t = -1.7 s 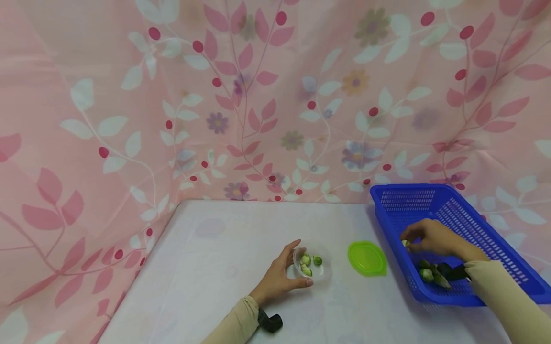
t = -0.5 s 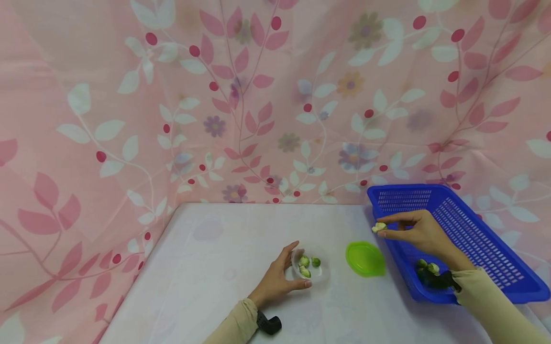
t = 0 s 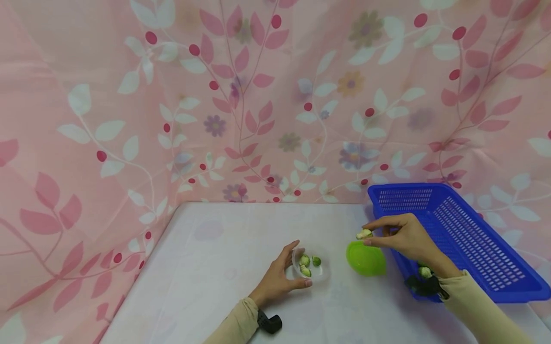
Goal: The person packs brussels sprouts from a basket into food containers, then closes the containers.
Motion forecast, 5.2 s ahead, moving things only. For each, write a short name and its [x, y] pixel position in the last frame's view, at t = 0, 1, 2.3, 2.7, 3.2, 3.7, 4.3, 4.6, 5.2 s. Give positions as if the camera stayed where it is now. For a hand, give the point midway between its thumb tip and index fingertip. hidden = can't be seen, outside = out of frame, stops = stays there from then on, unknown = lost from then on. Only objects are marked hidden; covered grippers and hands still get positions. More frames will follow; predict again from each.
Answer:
small pale brussels sprout: [365, 233] [322, 257] hidden hidden hidden [317, 271] stops
right hand: [366, 237] [319, 262] [310, 271] [310, 273] [310, 273] [321, 260] [367, 237] [396, 234] [421, 259]

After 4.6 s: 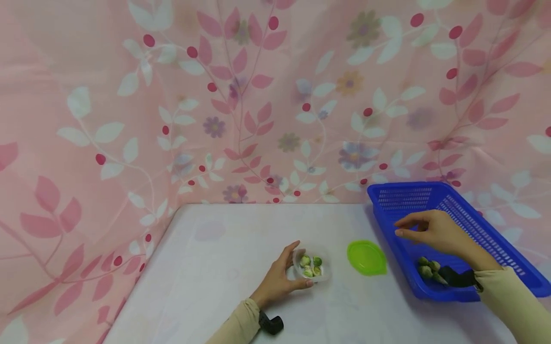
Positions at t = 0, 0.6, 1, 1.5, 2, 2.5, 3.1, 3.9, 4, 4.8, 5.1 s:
small green brussels sprout: [423, 261] [423, 261] [423, 261] [422, 261] [419, 261] [421, 262] [420, 255] [413, 227] [410, 225] [381, 224] [365, 230]
right hand: [396, 233] [421, 258] [426, 264] [423, 260] [423, 258] [422, 263] [419, 259] [412, 231] [410, 228] [383, 226] [368, 233]

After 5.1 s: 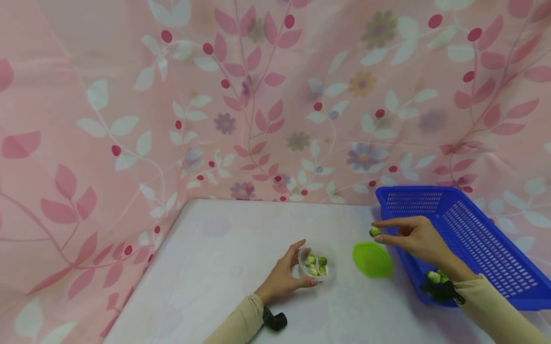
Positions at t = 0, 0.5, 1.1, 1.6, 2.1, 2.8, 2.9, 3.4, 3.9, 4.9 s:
small green brussels sprout: [375, 231] [349, 242] [330, 255] [324, 257] [320, 254] [319, 259] [319, 259] [320, 261] [323, 262] [329, 266]
right hand: [376, 234] [350, 244] [329, 258] [322, 260] [317, 256] [318, 261] [319, 261] [317, 256] [318, 263] [352, 243]

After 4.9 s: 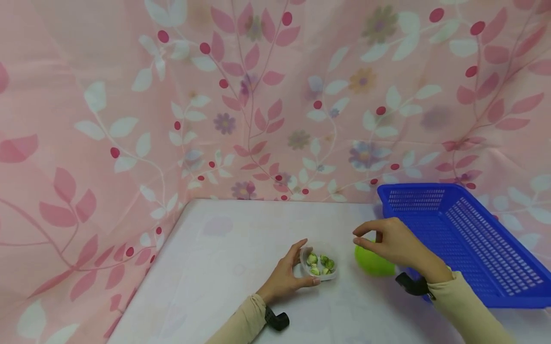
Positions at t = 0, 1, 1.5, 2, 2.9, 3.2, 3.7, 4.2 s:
light green brussels sprout: [445, 271] [445, 271] [448, 270] [448, 270] [448, 253] [444, 243] [424, 226] [409, 223]
right hand: [353, 242] [439, 262] [443, 268] [446, 273] [445, 255] [441, 244] [423, 227] [410, 224]

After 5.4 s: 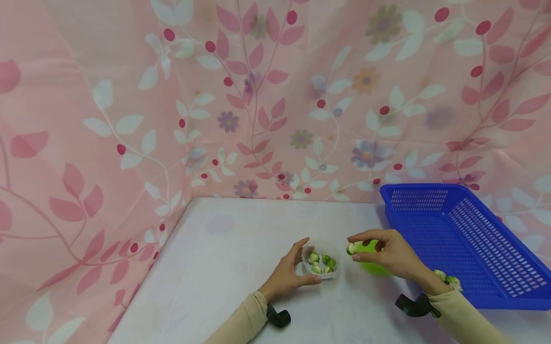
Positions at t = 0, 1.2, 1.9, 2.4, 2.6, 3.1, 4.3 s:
light green brussels sprout: [352, 248] [325, 256] [322, 260] stops
right hand: [350, 251] [323, 259] [319, 262] [320, 264] [320, 265] [338, 255] [437, 253]

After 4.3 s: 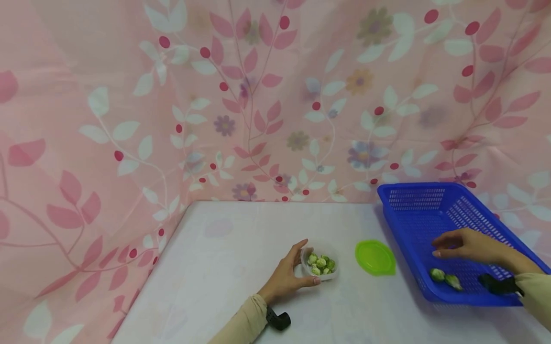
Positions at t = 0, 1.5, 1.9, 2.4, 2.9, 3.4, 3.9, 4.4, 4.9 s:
large round green brussels sprout: [437, 274] [435, 272] [426, 258] [422, 234] [410, 227] [380, 236] [353, 244] [330, 256] [321, 257]
right hand: [435, 252] [437, 273] [428, 259] [426, 234] [414, 227] [384, 234] [355, 243] [331, 256] [321, 259]

